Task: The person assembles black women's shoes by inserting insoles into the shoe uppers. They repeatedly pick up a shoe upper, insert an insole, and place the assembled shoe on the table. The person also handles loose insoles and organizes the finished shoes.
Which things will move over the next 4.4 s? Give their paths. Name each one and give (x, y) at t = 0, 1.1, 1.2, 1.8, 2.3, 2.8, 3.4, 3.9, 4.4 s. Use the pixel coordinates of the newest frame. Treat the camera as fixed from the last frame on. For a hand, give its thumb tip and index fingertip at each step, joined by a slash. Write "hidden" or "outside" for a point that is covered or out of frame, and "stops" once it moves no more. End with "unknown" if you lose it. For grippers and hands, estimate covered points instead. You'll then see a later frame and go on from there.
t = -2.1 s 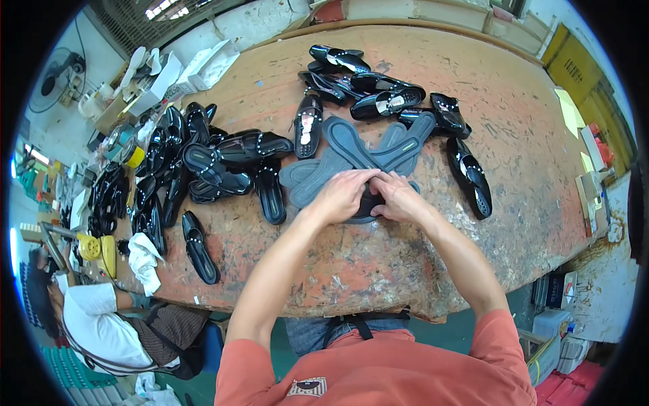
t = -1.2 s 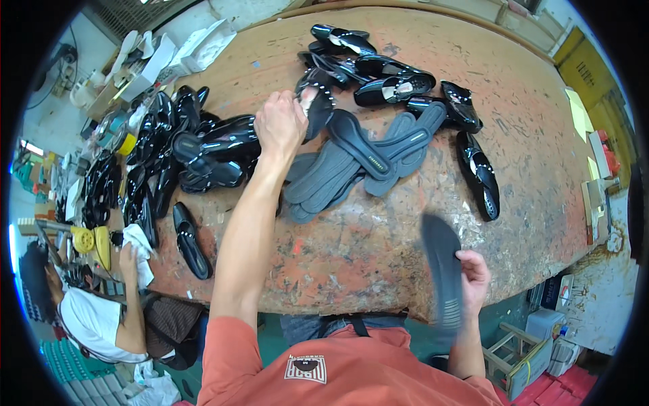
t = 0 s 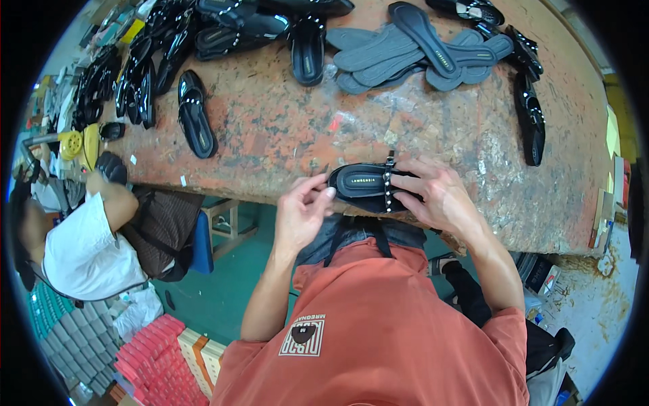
black studded patent shoe: (383, 189) (382, 185) (382, 185) (403, 184) (410, 181) (411, 180) (416, 180) (436, 166) (458, 178)
black insole with grey underside: (371, 183) (372, 182) (373, 181) (395, 182) (416, 177) hidden hidden hidden hidden
left hand: (324, 187)/(324, 175) (345, 183)/(331, 176) (349, 184)/(337, 172) (357, 211)/(377, 194) (373, 218)/(410, 191) (396, 213)/(430, 183) (407, 207)/(427, 185) (441, 183)/(449, 107) (443, 162)/(458, 131)
right hand: (402, 196)/(395, 179) (409, 197)/(409, 162) (407, 197)/(407, 162) (401, 205)/(400, 179) (422, 203)/(429, 142) (426, 194)/(431, 138) (430, 194)/(435, 136) (435, 199)/(440, 176) (438, 221)/(429, 197)

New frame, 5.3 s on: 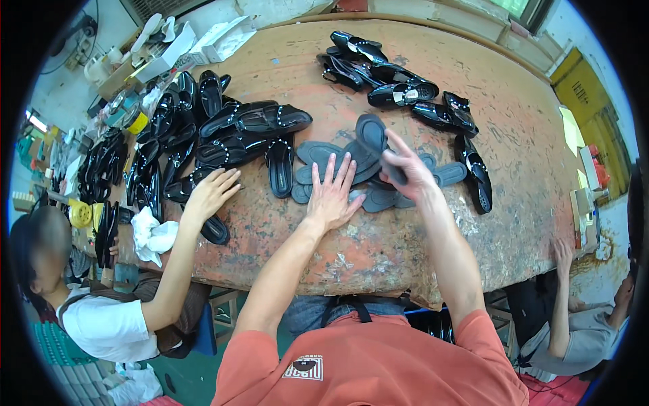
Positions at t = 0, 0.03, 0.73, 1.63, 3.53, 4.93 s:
black studded patent shoe: (474, 175) (474, 175) (475, 170) (368, 267) (370, 260) (371, 257)
black insole with grey underside: (381, 148) (386, 154) (488, 283) (362, 270) (371, 261) hidden
left hand: (362, 197)/(352, 161) (363, 197)/(352, 161) (474, 197)/(469, 164) (331, 253)/(342, 236) (358, 294)/(367, 266) (358, 290)/(381, 261)
right hand: (382, 155)/(386, 131) (396, 151)/(396, 126) (496, 278)/(485, 266) (398, 272)/(388, 263) (388, 265)/(380, 241) (384, 276)/(378, 225)

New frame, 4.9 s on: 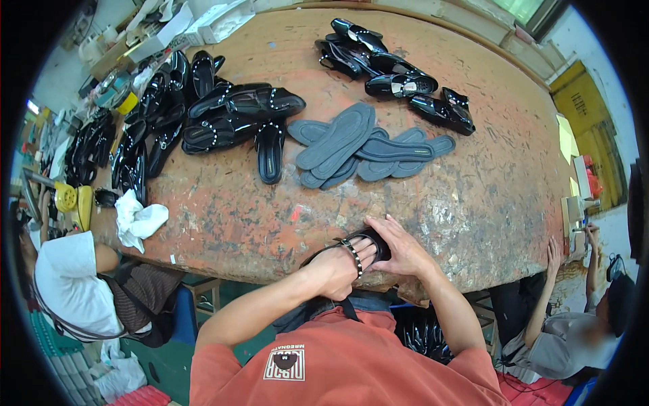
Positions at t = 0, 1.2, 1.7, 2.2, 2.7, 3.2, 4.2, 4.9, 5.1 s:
black studded patent shoe: (360, 251) (192, 222) (197, 217) stops
black studded patent shoe: (457, 110) (455, 112) (359, 101) (362, 97) (322, 252) (326, 252) (312, 260) stops
black insole with grey underside: hidden hidden hidden hidden hidden hidden (393, 194) (352, 208) (355, 206)
black insole with grey underside: hidden hidden (372, 194) (372, 194) (364, 190) (360, 185) (374, 167) (318, 132) (328, 116)
left hand: (345, 283)/(369, 255) (203, 254)/(193, 255) (311, 213)/(302, 176) (322, 221)/(304, 186) (300, 259)/(299, 222) (347, 235)/(344, 216) (349, 158)/(339, 169) (338, 160)/(353, 170) (337, 174)/(337, 149)
right hand: (372, 271)/(369, 218) (465, 101)/(462, 104) (387, 151)/(400, 139) (375, 127)/(375, 116) (367, 211)/(370, 184) (380, 206)/(380, 199) (383, 186)/(388, 151) (364, 204)/(370, 183) (357, 196)/(358, 180)

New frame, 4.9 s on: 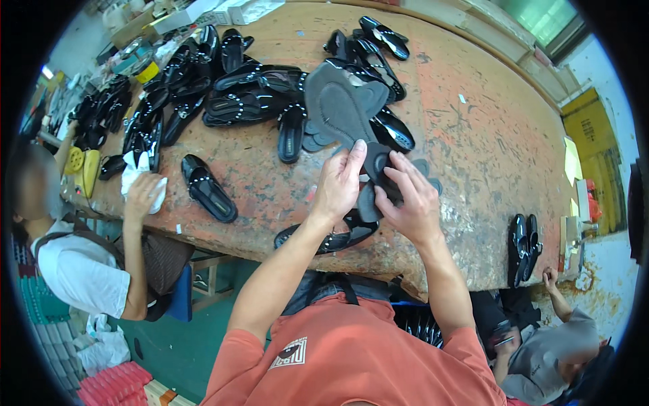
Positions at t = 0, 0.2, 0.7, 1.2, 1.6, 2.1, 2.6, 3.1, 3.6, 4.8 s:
black studded patent shoe: (331, 234) (331, 234) (331, 234) (331, 234) (331, 234) (331, 234) (331, 234) (331, 234) (331, 234) (315, 235)
black insole with grey underside: (369, 193) (373, 190) (402, 155) (403, 148) (372, 174) (351, 177) (281, 169) (295, 164) (436, 210) (315, 239)
black insole with grey underside: (347, 117) (359, 103) (451, 68) (471, 101) (428, 100) (411, 102) (465, 126) (444, 152) stops
grey insole: hidden hidden hidden hidden (386, 140) (378, 146) (415, 133) (399, 158) stops
left hand: (363, 145)/(374, 157) (362, 157)/(362, 135) (387, 150)/(376, 132) (372, 161)/(379, 150) (362, 171)/(376, 166) (331, 186)/(345, 178) (267, 200)/(278, 187) (281, 198)/(293, 184) (303, 175)/(296, 158) (289, 249)/(286, 238)
right hand: (381, 190)/(389, 170) (376, 181)/(379, 165) (412, 153)/(412, 139) (428, 150)/(431, 141) (411, 150)/(409, 143) (409, 147)/(406, 141) (453, 146)/(449, 140) (348, 166)/(344, 179) (430, 215)/(438, 216) (342, 241)/(331, 233)

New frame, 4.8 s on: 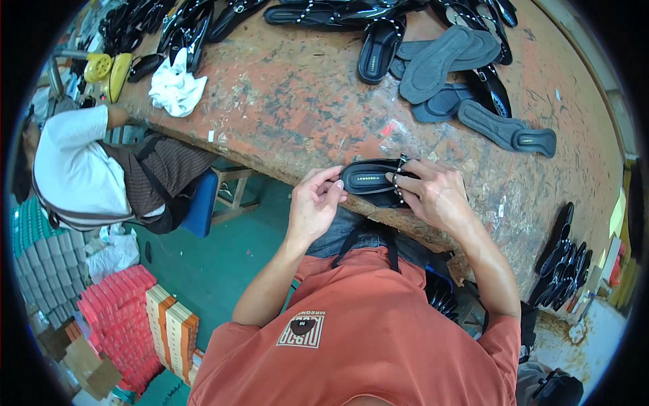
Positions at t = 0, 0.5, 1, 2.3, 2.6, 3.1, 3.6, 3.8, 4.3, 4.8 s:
black studded patent shoe: (390, 183) (388, 182) (399, 181) (422, 183) (416, 182) (488, 197) (218, 68) (218, 79) stops
black insole with grey underside: (373, 179) (374, 177) (394, 178) hidden (407, 183) hidden hidden hidden hidden hidden
black insole with grey underside: (532, 141) (532, 141) (532, 141) (532, 141) (532, 141) (532, 141) (532, 139) (530, 143) (463, 165) (491, 196)
grey insole: (492, 125) (492, 125) (492, 125) (492, 125) (492, 125) (492, 125) (492, 125) (492, 125) (361, 150) (354, 86)
left hand: (341, 183)/(340, 168) (354, 182)/(344, 171) (371, 193)/(374, 170) (393, 217)/(432, 193) (381, 201)/(405, 163) (486, 198)/(521, 179) (219, 116)/(203, 104) (344, 123)/(340, 91) (456, 153)/(441, 150) (430, 63)/(421, 49)
right hand: (406, 193)/(396, 179) (405, 192)/(391, 176) (418, 199)/(420, 165) (428, 207)/(444, 150) (426, 205)/(439, 155) (448, 220)/(446, 194) (526, 155)/(529, 128) (527, 145)/(527, 120) (479, 171)/(481, 161) (497, 181)/(506, 175)

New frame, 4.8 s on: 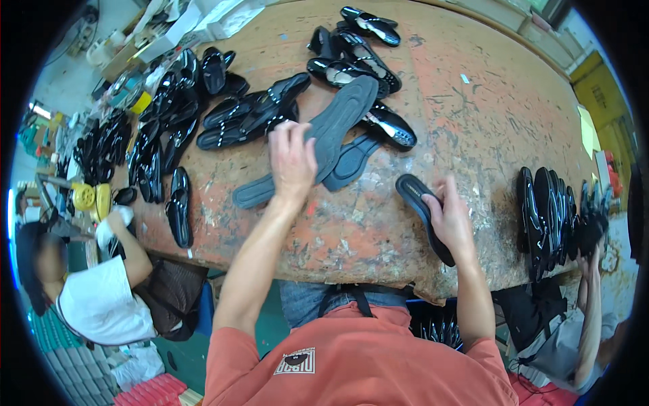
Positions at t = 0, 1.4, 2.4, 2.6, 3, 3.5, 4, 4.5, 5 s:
black studded patent shoe: (387, 124) (342, 255) (345, 254) (354, 253) (363, 251) (354, 250) (370, 244) (396, 223) (282, 234)
black insole with grey underside: (425, 218) (333, 254) (336, 253) (353, 251) (363, 249) (356, 249) hidden hidden hidden
left hand: (320, 140)/(310, 131) (298, 268)/(293, 252) (326, 275)/(320, 251) (333, 286)/(354, 258) (332, 278)/(350, 263) (329, 291)/(351, 259) (366, 275)/(380, 246) (385, 240)/(388, 194) (244, 244)/(246, 235)
right hand: (423, 203)/(430, 192) (362, 258)/(355, 250) (365, 260)/(362, 233) (374, 255)/(378, 230) (369, 264)/(364, 246) (377, 265)/(367, 228) (384, 258)/(378, 209) (402, 256)/(403, 243) (320, 167)/(330, 144)

